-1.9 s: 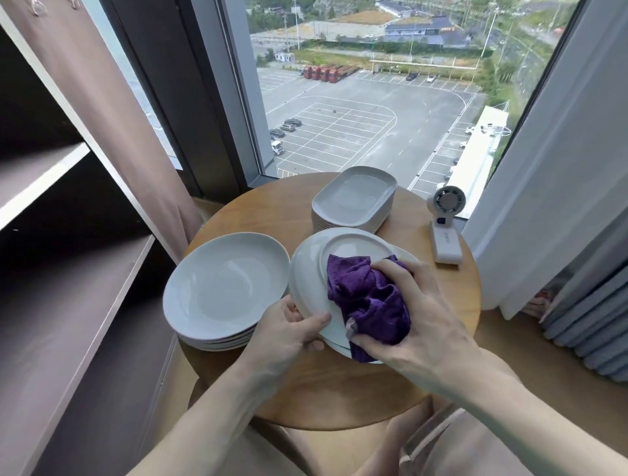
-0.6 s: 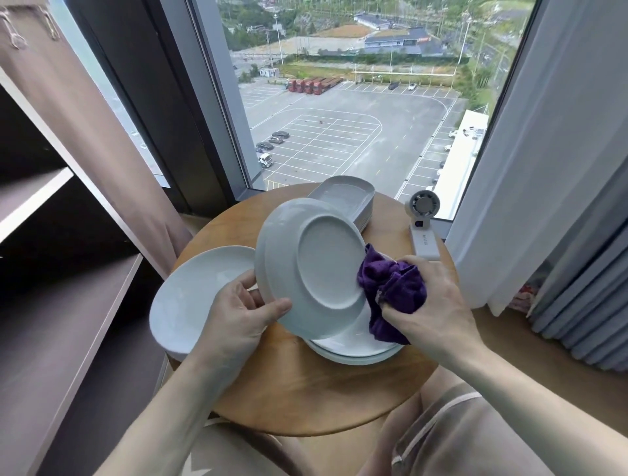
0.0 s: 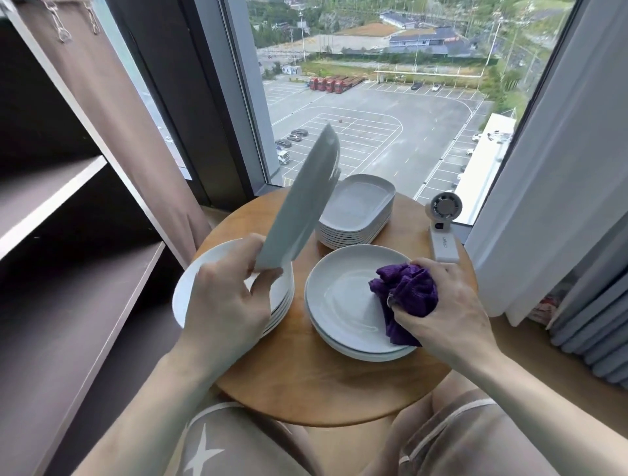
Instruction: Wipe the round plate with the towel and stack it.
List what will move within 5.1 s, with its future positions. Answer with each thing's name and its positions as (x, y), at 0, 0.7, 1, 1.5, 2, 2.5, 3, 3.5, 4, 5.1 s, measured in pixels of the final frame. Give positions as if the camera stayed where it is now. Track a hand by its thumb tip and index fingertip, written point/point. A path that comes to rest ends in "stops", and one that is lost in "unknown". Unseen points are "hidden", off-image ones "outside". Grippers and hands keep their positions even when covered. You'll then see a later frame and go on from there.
purple towel: (405, 296) (406, 297) (403, 297) (401, 297) (387, 303) (357, 315) (353, 275) (422, 286) (349, 320) (403, 267)
round white plate: (302, 200) (231, 263) (234, 272) (235, 277) (232, 283) stops
left hand: (275, 268)/(281, 253) (220, 316)/(238, 298) (218, 317)/(238, 299) (228, 325)/(246, 311) (312, 345)/(314, 291) (312, 346)/(307, 295) (313, 348)/(309, 291) (311, 349)/(311, 294) (314, 344)/(310, 292) (312, 342)/(304, 283)
right hand: (390, 306)/(412, 258) (391, 308)/(408, 260) (388, 308)/(406, 260) (387, 307)/(404, 263) (382, 322)/(378, 275) (357, 341)/(337, 298) (329, 295)/(335, 265) (383, 309)/(385, 280) (361, 338)/(330, 296) (385, 301)/(373, 262)

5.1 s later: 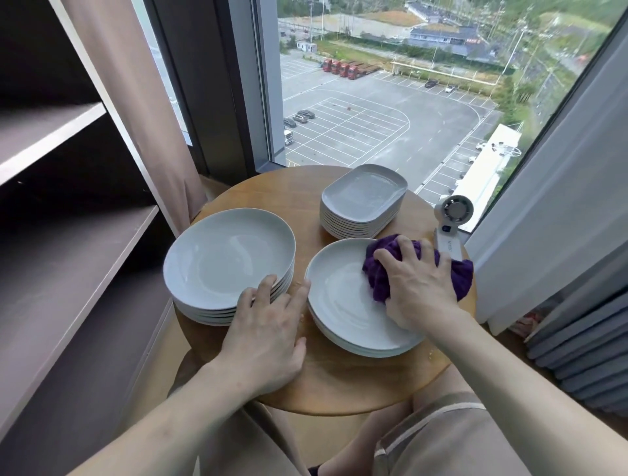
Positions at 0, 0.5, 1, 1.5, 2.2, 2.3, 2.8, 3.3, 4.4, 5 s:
purple towel: (407, 265) (379, 306) (338, 284) (389, 261) (362, 305) (351, 304) (341, 275) (392, 260) (337, 281) (390, 263)
right hand: (385, 297)/(377, 256) (357, 301)/(353, 295) (325, 298)/(315, 261) (357, 272)/(357, 248) (348, 321)/(340, 293) (338, 318)/(328, 289) (324, 286)/(319, 259) (362, 275)/(366, 253) (320, 291)/(315, 263) (362, 276)/(368, 254)

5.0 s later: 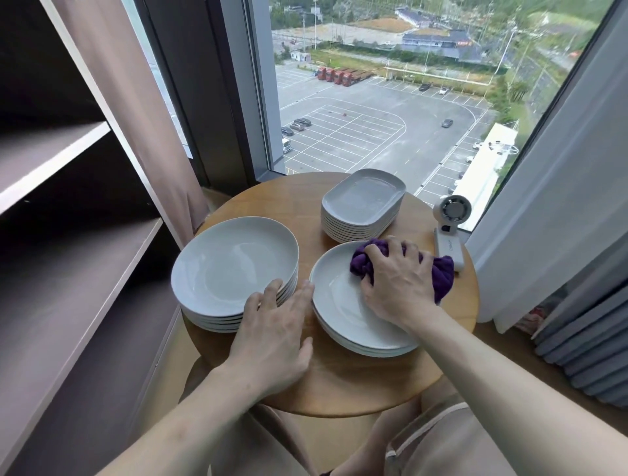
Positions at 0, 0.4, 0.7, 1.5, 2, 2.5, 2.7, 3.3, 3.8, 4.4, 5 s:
purple towel: (392, 265) (401, 295) (373, 306) (373, 304) (372, 308) (377, 323) (375, 327) (378, 323) (383, 319) (405, 309) (459, 287)
round white plate: (371, 294) (371, 294) (371, 294) (371, 294) (371, 294) (371, 294) (371, 294) (371, 294) (373, 283) (360, 286) (367, 293)
left hand: (312, 331)/(310, 273) (313, 333)/(310, 275) (313, 333)/(309, 277) (315, 334)/(310, 278) (330, 333)/(325, 297) (341, 336)/(322, 301) (338, 338)/(320, 308) (328, 330)/(329, 313) (328, 328)/(327, 301) (330, 316)/(319, 303) (339, 316)/(329, 317)
right hand: (366, 278)/(371, 257) (370, 308)/(380, 286) (344, 313)/(359, 299) (352, 318)/(361, 294) (343, 326)/(368, 292) (360, 354)/(372, 294) (358, 361)/(369, 294) (367, 350)/(373, 299) (370, 341)/(380, 292) (387, 324)/(405, 278) (464, 270)/(461, 262)

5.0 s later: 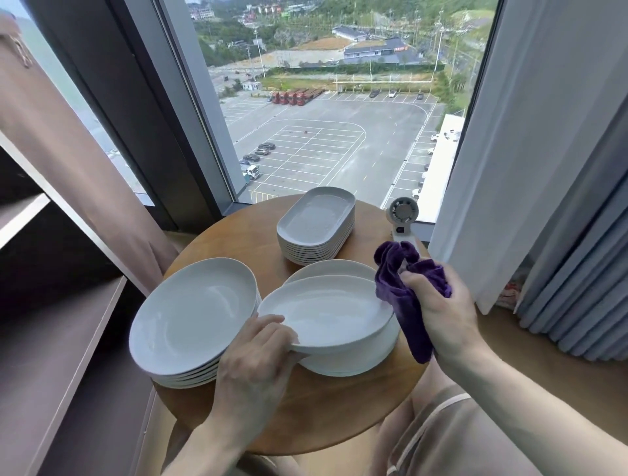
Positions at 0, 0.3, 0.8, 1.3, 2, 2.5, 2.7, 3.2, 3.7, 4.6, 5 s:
purple towel: (408, 290) (419, 288) (414, 289) (408, 291) (409, 288) (387, 298) (360, 315) (283, 315) (285, 284) (383, 299) (341, 352)
round white plate: (327, 313) (339, 316) (320, 296) (310, 299) (322, 326) (326, 333) (323, 335) (320, 336) (327, 330) (323, 334) (322, 335)
left hand: (301, 344)/(293, 346) (305, 350)/(302, 340) (298, 323)/(285, 323) (262, 303)/(281, 291) (279, 326)/(292, 309) (285, 325)/(304, 316) (261, 310)/(295, 308) (241, 318)/(282, 309) (276, 332)/(293, 325) (278, 343)/(293, 338) (280, 344)/(295, 338)
right hand: (406, 274)/(407, 264) (420, 264)/(413, 266) (414, 268)/(405, 265) (407, 271)/(405, 259) (406, 271)/(407, 265) (373, 300)/(384, 264) (347, 326)/(352, 279) (253, 350)/(258, 309) (255, 286)/(273, 279) (370, 275)/(380, 285) (323, 366)/(339, 318)

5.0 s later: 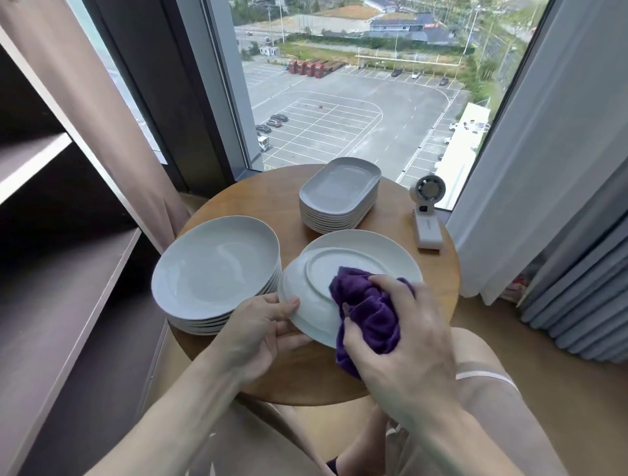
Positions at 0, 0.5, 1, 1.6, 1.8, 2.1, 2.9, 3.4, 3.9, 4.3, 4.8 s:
purple towel: (366, 312) (313, 275) (327, 242) (360, 261) (333, 267) (322, 250) (380, 274) (403, 273) (403, 276) (389, 286) (388, 287)
round white plate: (342, 298) (341, 301) (343, 294) (342, 294) (341, 296) (342, 296) (344, 298) (340, 285) (309, 226) (293, 215) (215, 248)
left hand: (302, 301)/(315, 298) (286, 301)/(307, 286) (308, 299)/(312, 292) (308, 301)/(311, 291) (307, 303)/(311, 293) (309, 301)/(311, 292) (307, 307)/(308, 298) (300, 297)/(300, 273) (288, 274)/(287, 241) (265, 276)/(284, 254) (207, 315)/(222, 286)
right hand: (349, 323)/(366, 281) (269, 280)/(290, 262) (305, 234)/(323, 229) (344, 258)/(362, 243) (319, 270)/(336, 255) (306, 251)/(322, 234) (369, 279)/(372, 247) (394, 271)/(396, 243) (397, 267)/(402, 245) (381, 284)/(386, 256) (377, 289)/(384, 259)

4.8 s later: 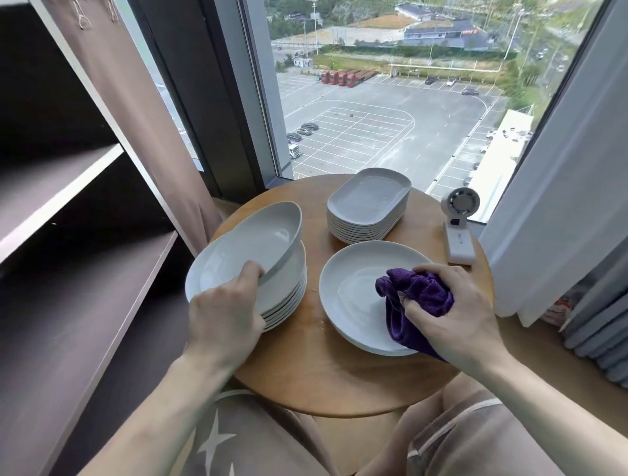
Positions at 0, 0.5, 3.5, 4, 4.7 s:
purple towel: (414, 303) (409, 305) (351, 291) (408, 257) (385, 314)
round white plate: (245, 255) (245, 262) (242, 270) stops
left hand: (234, 319)/(250, 292) (240, 312)/(255, 296) (346, 336)/(339, 278) (342, 351)/(346, 318) (346, 349)/(348, 296)
right hand: (403, 304)/(412, 274) (400, 306)/(406, 273) (339, 306)/(333, 267) (381, 277)/(381, 254) (392, 334)/(369, 286)

